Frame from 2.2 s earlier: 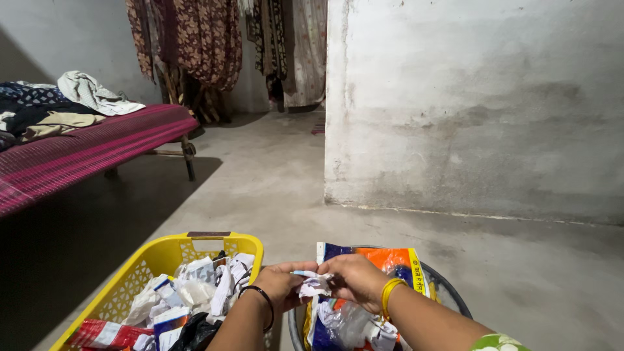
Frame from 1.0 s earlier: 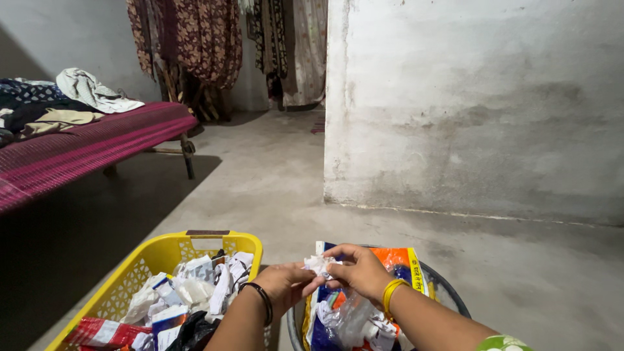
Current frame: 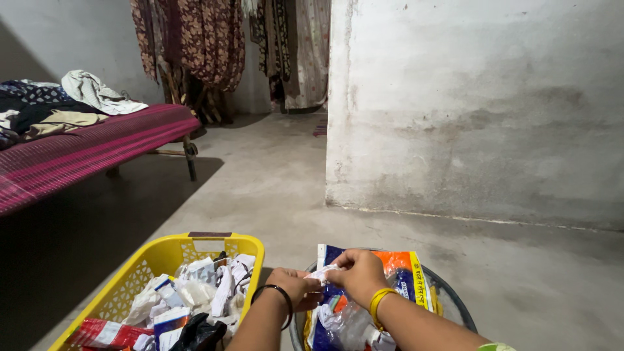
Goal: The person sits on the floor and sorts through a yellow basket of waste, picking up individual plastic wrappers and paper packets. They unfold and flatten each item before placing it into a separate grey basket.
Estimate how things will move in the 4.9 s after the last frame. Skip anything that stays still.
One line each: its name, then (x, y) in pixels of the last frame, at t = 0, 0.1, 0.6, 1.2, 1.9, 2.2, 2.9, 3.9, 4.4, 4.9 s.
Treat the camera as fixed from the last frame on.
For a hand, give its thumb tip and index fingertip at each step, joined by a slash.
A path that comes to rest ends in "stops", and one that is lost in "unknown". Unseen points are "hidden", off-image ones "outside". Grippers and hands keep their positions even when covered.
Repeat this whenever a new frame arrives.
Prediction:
crumpled white paper scrap: (321, 274) (321, 271) (316, 268) (331, 270) hidden hidden (340, 282) hidden hidden hidden
clear plastic wrapper: (351, 326) (351, 326) (351, 326) (351, 326) (351, 326) (351, 326) (351, 326) (362, 308) stops
black plastic bag: (199, 333) (199, 333) (199, 333) (199, 333) (199, 333) (199, 333) (199, 333) (199, 333) (199, 333) (204, 350)
left hand: (319, 282)/(316, 281) (318, 279)/(317, 279) (316, 273)/(316, 272) (323, 271)/(329, 271) (329, 258)/(330, 272) (314, 263)/(315, 260) (329, 278)/(328, 278) (243, 281)/(245, 277) (198, 297)/(200, 295) (208, 323)/(211, 314)
right hand: (328, 276)/(334, 271) (326, 271)/(329, 268) (324, 268)/(324, 264) (333, 274)/(335, 268) (329, 267)/(334, 267) (323, 274)/(323, 270) (344, 287)/(344, 280) (391, 315)/(389, 279) (373, 332)/(369, 314) (367, 333)/(363, 320)

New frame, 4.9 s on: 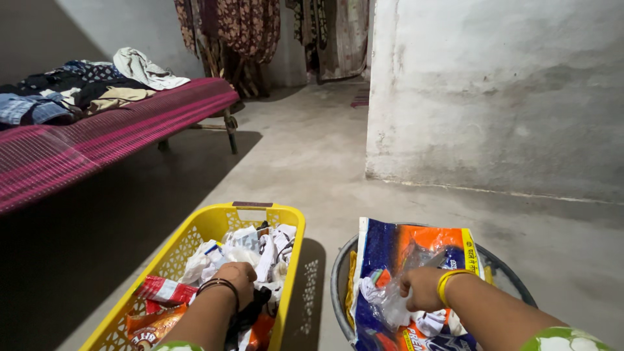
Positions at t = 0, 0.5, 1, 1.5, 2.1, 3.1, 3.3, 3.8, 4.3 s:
translucent white plastic bag: (239, 255) (239, 255) (239, 255) (239, 255) (239, 255) (239, 255) (239, 255) (258, 274) (324, 212)
left hand: (251, 287)/(253, 279) (257, 310)/(257, 293) (257, 311)/(267, 277) (269, 309)/(264, 287) (258, 314)/(255, 299) (260, 321)/(260, 304) (261, 323)/(260, 303) (259, 263)/(258, 252) (311, 198)/(308, 188)
right hand: (412, 309)/(406, 295) (404, 314)/(401, 299) (404, 317)/(402, 305) (402, 324)/(399, 315) (408, 322)/(405, 311) (407, 328)/(407, 318) (413, 328)/(411, 319) (412, 310)/(412, 301) (399, 295)/(400, 284)

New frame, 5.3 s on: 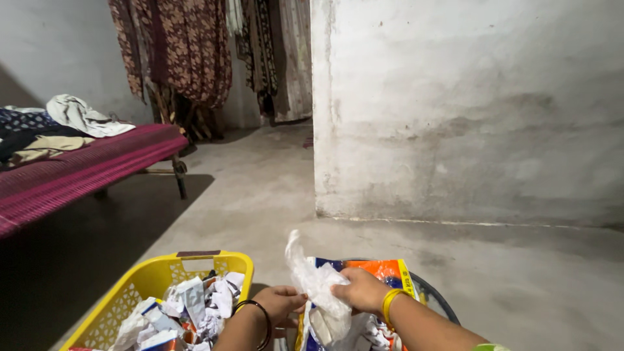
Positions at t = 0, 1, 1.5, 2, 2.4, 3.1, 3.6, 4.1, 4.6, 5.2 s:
translucent white plastic bag: (318, 284) (322, 290) (313, 293) (298, 294) (305, 302) (317, 287) (316, 271) (316, 279) (318, 270) (315, 292)
left hand: (306, 298)/(305, 301) (305, 309)/(314, 290) (313, 291)/(311, 294) (302, 288)/(298, 289) (306, 300)/(312, 285) (321, 305)/(319, 290) (317, 305)/(317, 314) (293, 290)/(297, 287) (310, 279)/(291, 302) (273, 281)/(267, 282)
right hand: (332, 288)/(330, 288) (335, 287)/(334, 293) (334, 279)/(337, 293) (317, 287)/(320, 291) (316, 288)/(324, 300) (332, 289)/(333, 277) (336, 276)/(326, 270) (332, 297)/(325, 252) (327, 302)/(321, 244) (345, 294)/(358, 260)

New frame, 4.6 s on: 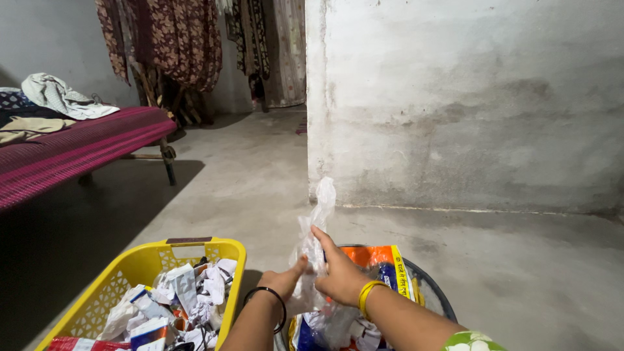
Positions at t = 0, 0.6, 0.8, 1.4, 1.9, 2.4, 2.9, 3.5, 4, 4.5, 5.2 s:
translucent white plastic bag: (311, 253) (308, 275) (306, 267) (297, 273) (313, 284) (321, 288) (329, 296) (312, 291) (318, 321) (311, 318) (312, 322)
left hand: (304, 262)/(284, 285) (266, 264)/(260, 265) (261, 266)/(258, 259) (262, 258)/(266, 241) (313, 278)/(298, 290) (261, 303)/(253, 302) (272, 289)/(270, 285) (278, 267)/(275, 268) (308, 303)/(303, 280) (289, 297)/(283, 294) (308, 315)/(291, 296)
right hand: (320, 285)/(315, 227) (338, 277)/(352, 243) (336, 266)/(357, 228) (315, 273)/(314, 269) (343, 242)/(332, 228) (381, 252)/(372, 249) (367, 267)/(360, 255) (345, 260)/(345, 253) (319, 287)/(322, 284) (340, 291)/(330, 283) (322, 295)/(324, 285)

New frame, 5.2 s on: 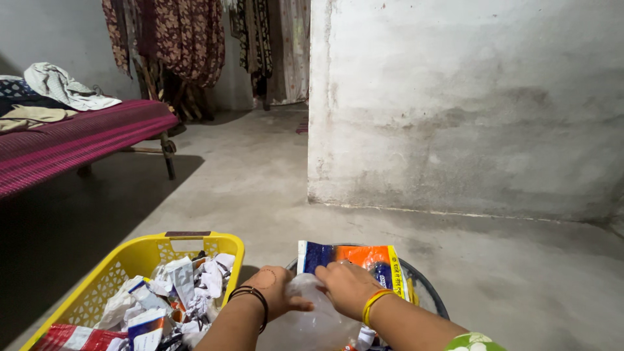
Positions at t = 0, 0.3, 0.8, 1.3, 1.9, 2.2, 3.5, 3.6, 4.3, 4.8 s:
translucent white plastic bag: (312, 317) (314, 312) (311, 309) (312, 298) (309, 306) (316, 302) (300, 268) (316, 261) (316, 280) (288, 254)
left hand: (308, 309)/(291, 291) (289, 294)/(296, 292) (308, 304)/(299, 290) (290, 298)/(303, 299) (301, 298)/(291, 295) (313, 318)/(294, 299) (235, 280)/(230, 289) (237, 280)/(235, 289) (301, 257)/(291, 290) (286, 254)/(294, 254)
right hand: (322, 290)/(324, 281) (317, 296)/(322, 288) (338, 297)/(331, 293) (339, 288)/(328, 283) (324, 300)/(326, 299) (336, 296)/(326, 292) (383, 296)/(382, 294) (379, 290)/(387, 293) (302, 249)/(292, 303) (300, 304)/(295, 318)

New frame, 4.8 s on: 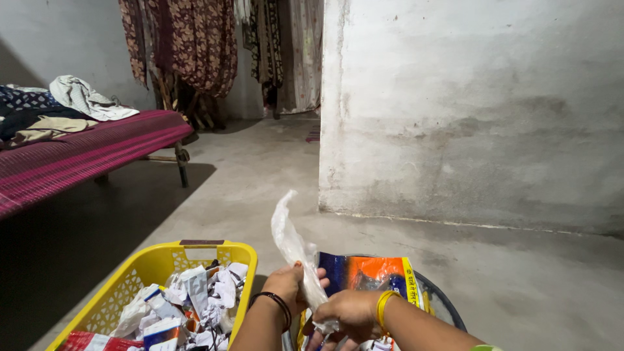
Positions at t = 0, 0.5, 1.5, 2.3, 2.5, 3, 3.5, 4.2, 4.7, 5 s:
translucent white plastic bag: (303, 265) (280, 257) (241, 252) (304, 256) (296, 255) (298, 269) (303, 260) (303, 265) (304, 242) (309, 256)
left hand: (301, 265)/(309, 266) (279, 257)/(287, 254) (259, 268)/(261, 262) (310, 273)/(315, 265) (304, 278)/(311, 263) (295, 274)/(305, 279) (302, 269)/(315, 273) (305, 279)/(317, 281) (308, 270)/(322, 275) (307, 264)/(326, 275)
right hand: (317, 317)/(311, 331) (330, 318)/(322, 311) (295, 309)/(281, 303) (316, 280)/(320, 266) (311, 283)/(311, 273) (308, 304)/(305, 291) (312, 286)/(308, 274) (310, 304)/(312, 285) (312, 281)/(312, 286) (315, 276)/(327, 274)

